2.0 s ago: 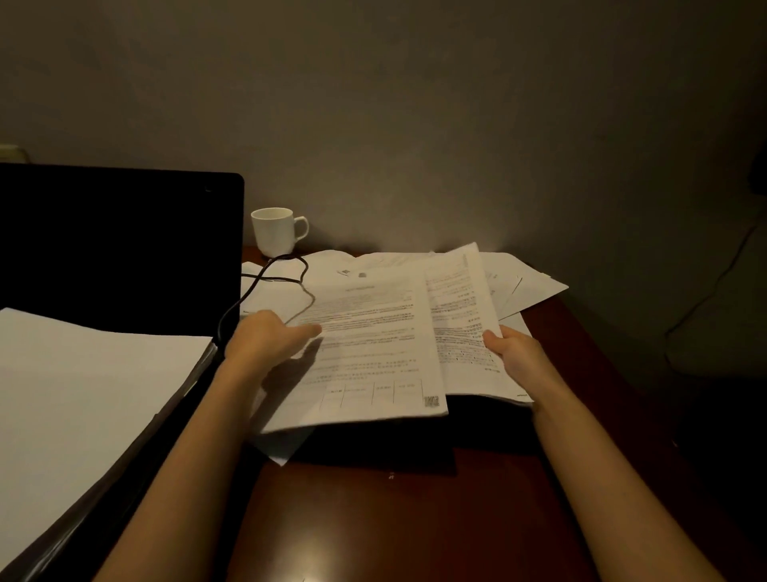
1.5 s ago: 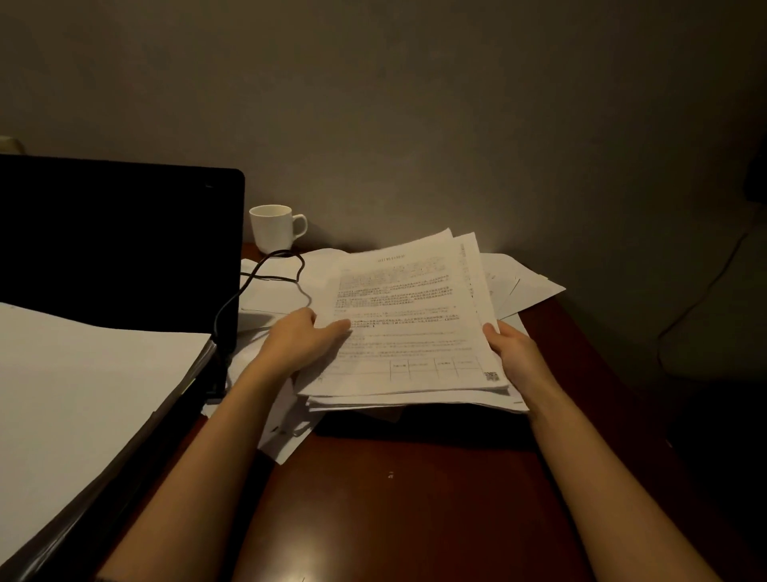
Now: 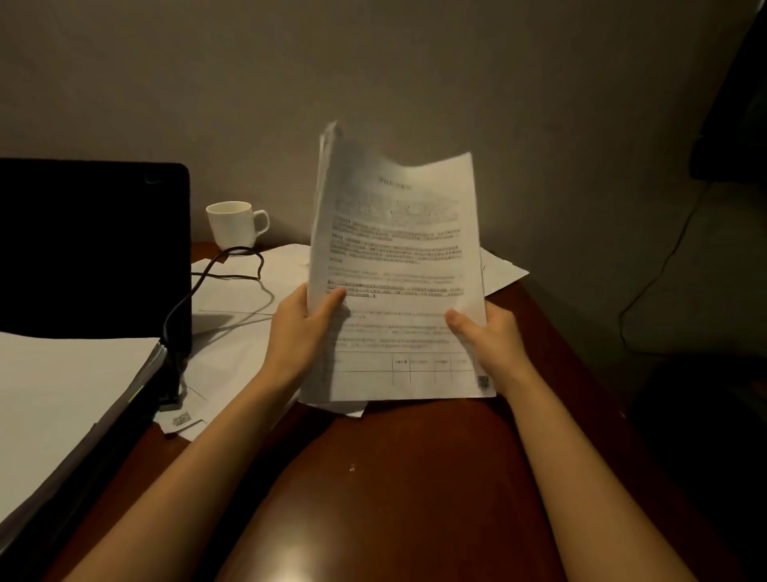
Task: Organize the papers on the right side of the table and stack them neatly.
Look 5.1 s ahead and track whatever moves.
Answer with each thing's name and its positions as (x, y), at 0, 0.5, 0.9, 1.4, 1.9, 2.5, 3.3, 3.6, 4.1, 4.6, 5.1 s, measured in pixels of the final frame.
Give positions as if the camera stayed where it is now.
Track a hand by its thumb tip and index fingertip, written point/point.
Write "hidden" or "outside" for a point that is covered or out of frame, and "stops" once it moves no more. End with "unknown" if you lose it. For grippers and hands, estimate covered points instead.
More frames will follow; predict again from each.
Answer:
stack of white papers: (398, 276) (451, 306) (474, 297) (466, 298) (456, 281) (382, 294) (396, 230) (402, 268) (444, 309) (436, 302) (443, 297)
printed contract with QR code: (398, 276) (451, 306) (474, 297) (466, 298) hidden hidden hidden hidden hidden hidden hidden
blank white sheets: (228, 366) (228, 366) (288, 340) (294, 251) (348, 301) (357, 292) (358, 229) (377, 267) (433, 309) (425, 300) (436, 294)
sheets with ID card photocopy: hidden hidden hidden hidden hidden hidden (207, 362) (207, 362) (207, 362) (279, 309) (306, 194)
left hand: (340, 284)/(344, 287) (343, 352)/(321, 338) (302, 325)/(298, 310) (246, 230)/(252, 224) (288, 293)/(289, 282) (328, 297)/(307, 278) (327, 276)/(321, 262) (322, 275)/(328, 276) (319, 321)/(306, 303) (286, 281)/(295, 261) (263, 233)/(258, 199)
right hand: (446, 310)/(444, 299) (487, 331)/(488, 321) (500, 324)/(504, 315) (490, 323)/(493, 315) (440, 312)/(440, 311) (472, 284)/(446, 290) (446, 291)/(447, 282) (447, 303)/(446, 292) (477, 325)/(482, 320) (475, 316)/(476, 309) (479, 315)/(484, 310)

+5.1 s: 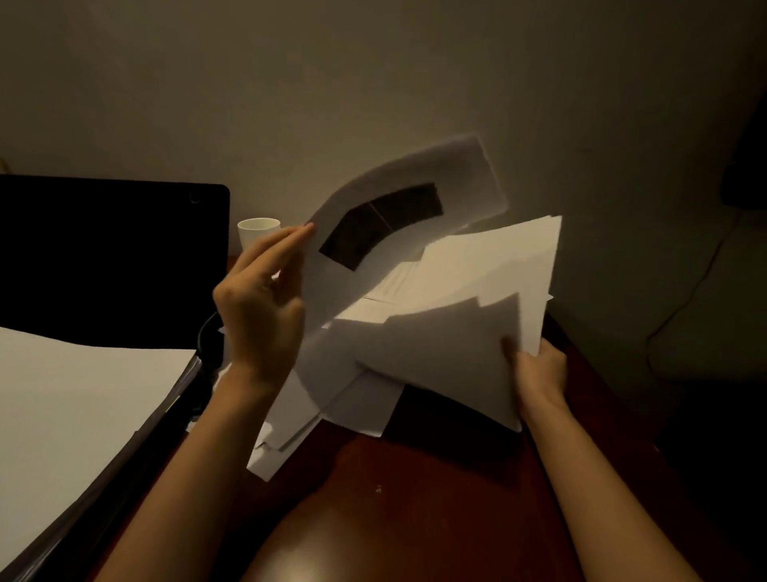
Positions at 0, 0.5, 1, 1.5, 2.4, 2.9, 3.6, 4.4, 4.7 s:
stack of white papers: (467, 318) (491, 258) (410, 320) (425, 245) (399, 255) (240, 248) (46, 398) (17, 439) (17, 439)
sheets with ID card photocopy: (378, 234) (408, 312) (401, 320) (425, 244) (398, 256) (223, 250) (16, 400) (17, 439) (17, 439)
left hand: (302, 254)/(300, 222) (322, 307)/(307, 284) (358, 311)/(337, 284) (360, 281)/(327, 247) (351, 305)/(351, 307) (202, 325)/(204, 321) outside (102, 461)/(125, 397) (334, 419)/(291, 368)
right hand: (505, 338)/(509, 333) (489, 334)/(477, 339) (488, 325)/(475, 336) (481, 297)/(488, 286) (456, 333)/(454, 326) (337, 344)/(326, 339) (123, 422)/(126, 442) (241, 445)/(237, 448) (382, 427)/(375, 428)

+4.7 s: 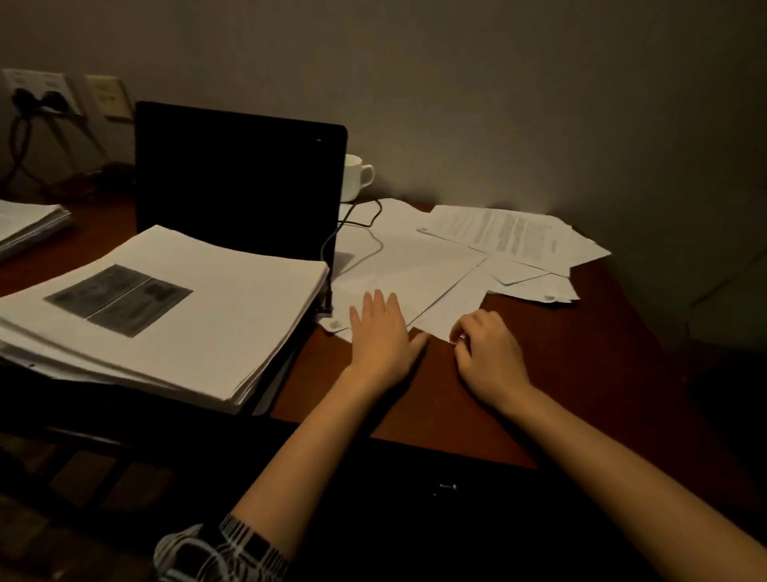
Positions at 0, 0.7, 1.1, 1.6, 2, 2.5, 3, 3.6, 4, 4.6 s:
bundle of white papers: (449, 310) (449, 310) (448, 298) (416, 280) (414, 260) (421, 267) (457, 319) (501, 355) (537, 234) (515, 298)
left hand: (423, 327)/(389, 287) (423, 305)/(404, 268) (424, 291)/(406, 272) (449, 280)/(439, 278) (448, 263)/(417, 236) (414, 260)/(413, 258) (441, 298)/(424, 285) (449, 269)/(421, 270) (499, 231)/(472, 221) (472, 283)/(471, 279)
right hand: (461, 337)/(455, 338) (486, 296)/(488, 273) (467, 285)/(463, 286) (438, 285)/(437, 290) (411, 290)/(420, 299) (427, 294)/(439, 296) (501, 335)/(497, 333) (550, 364)/(547, 345) (589, 272)/(596, 254) (559, 314)/(552, 302)

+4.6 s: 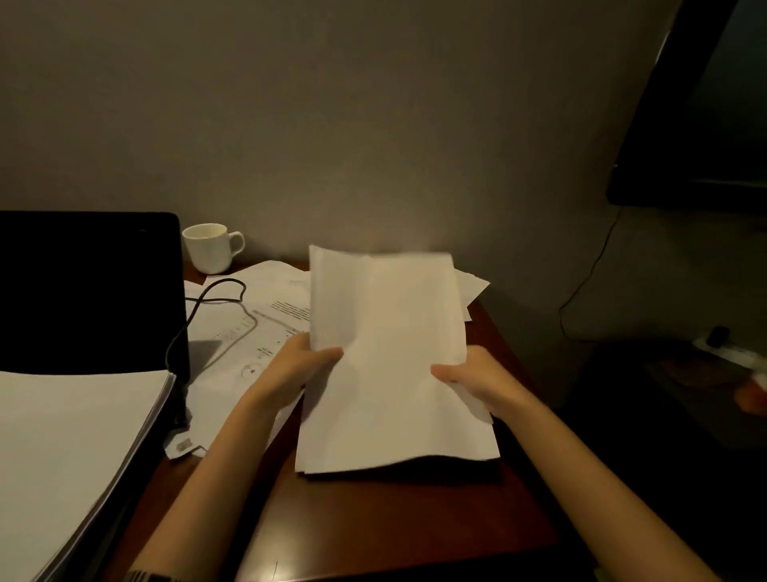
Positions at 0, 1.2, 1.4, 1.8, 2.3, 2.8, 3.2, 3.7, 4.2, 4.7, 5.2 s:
bundle of white papers: (389, 360) (299, 264) (280, 277) (268, 275) (328, 313) (343, 436) (341, 371) (312, 323) (330, 366) (333, 367) (326, 346)
printed text document: (377, 289) (377, 289) (377, 289) (389, 290) (402, 261) (352, 348) (334, 362) (308, 321) (324, 363) hidden hidden
plain white sheets: (460, 288) (460, 288) (460, 288) (460, 288) (460, 288) (460, 288) (460, 288) (425, 296) (406, 253) (334, 355) (324, 344)
printed pages with QR code: (393, 338) (393, 338) (393, 338) (393, 338) (393, 338) (393, 338) (393, 338) (393, 338) (393, 338) (393, 338) (401, 302)
left hand: (344, 355)/(344, 350) (280, 315)/(280, 313) (260, 316)/(253, 318) (254, 315)/(254, 323) (280, 341)/(281, 345) (251, 320)/(284, 348) (304, 368)/(314, 351) (271, 342)/(270, 325) (277, 346)/(287, 348) (294, 364)/(291, 354) (280, 355)/(277, 331)
right hand: (430, 371)/(425, 356) (413, 297)/(397, 306) (386, 328)/(398, 295) (370, 319)/(387, 307) (432, 277)/(428, 276) (412, 329)/(399, 321) (379, 336)/(379, 302) (415, 340)/(424, 328) (418, 304)/(409, 281) (388, 425)/(372, 382) (426, 308)/(435, 312)

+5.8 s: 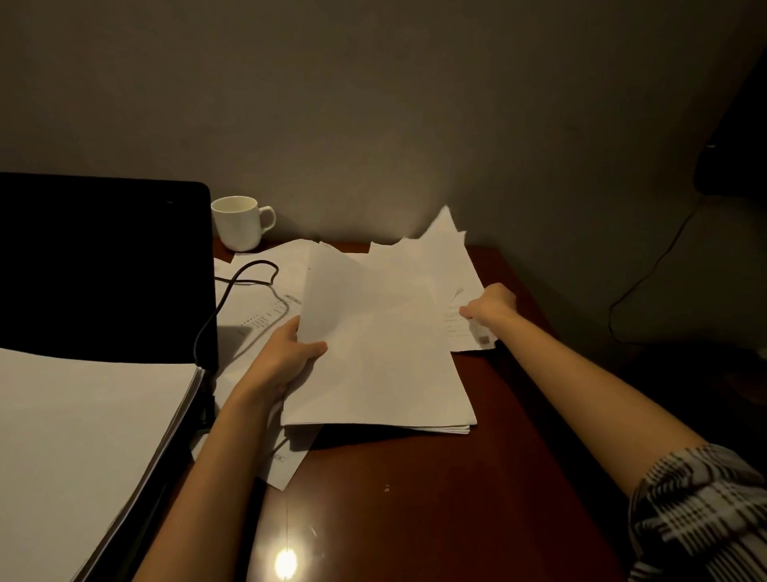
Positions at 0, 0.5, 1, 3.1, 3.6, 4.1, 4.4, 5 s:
bundle of white papers: (374, 342) (384, 346) (405, 358) (329, 258) (323, 268) (318, 277) (311, 290) (325, 275)
printed pages with QR code: (453, 282) (573, 240) (425, 333) (307, 260) (306, 266) (305, 271) (302, 286) (325, 277)
sheets with round stamp: (292, 320) (292, 320) (292, 320) (292, 320) (335, 316) (377, 313) (356, 325) (403, 385)
left hand: (326, 348)/(325, 322) (335, 352)/(334, 326) (378, 335)/(378, 322) (309, 306)/(324, 295) unknown
right hand: (469, 310)/(479, 306) (566, 292)/(575, 304) (466, 362)/(463, 354) (440, 287)/(430, 308) unknown

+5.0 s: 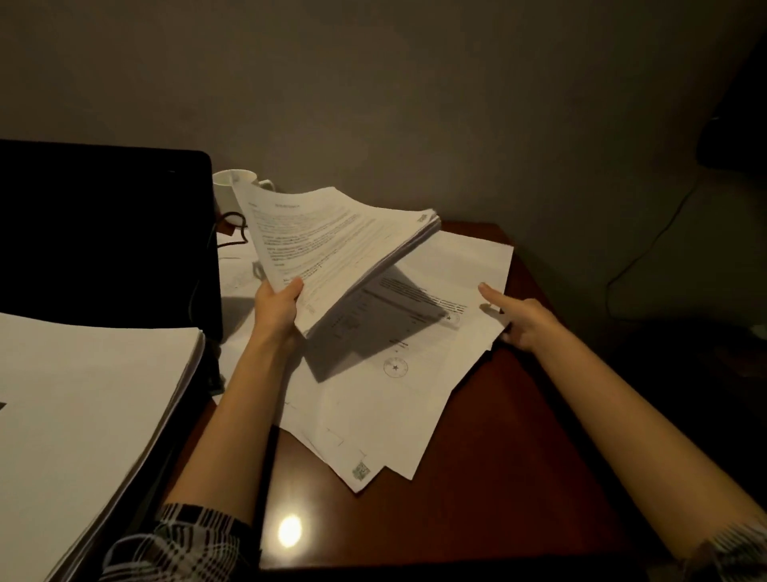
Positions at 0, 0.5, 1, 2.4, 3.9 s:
bundle of white papers: (326, 246) (343, 245) (373, 294) (448, 244) (431, 226)
printed pages with QR code: (326, 246) (343, 245) (373, 294) hidden hidden
sheets with round stamp: (401, 342) (420, 341) (582, 249) (468, 241) (442, 224)
left hand: (304, 278)/(298, 260) (322, 283)/(317, 262) (330, 301)/(336, 283) (402, 264)/(370, 215) (384, 286)/(381, 280)
right hand: (472, 289)/(482, 305) (462, 339)/(463, 330) (607, 278)/(617, 280) (518, 246)/(541, 216) (493, 295)/(491, 287)

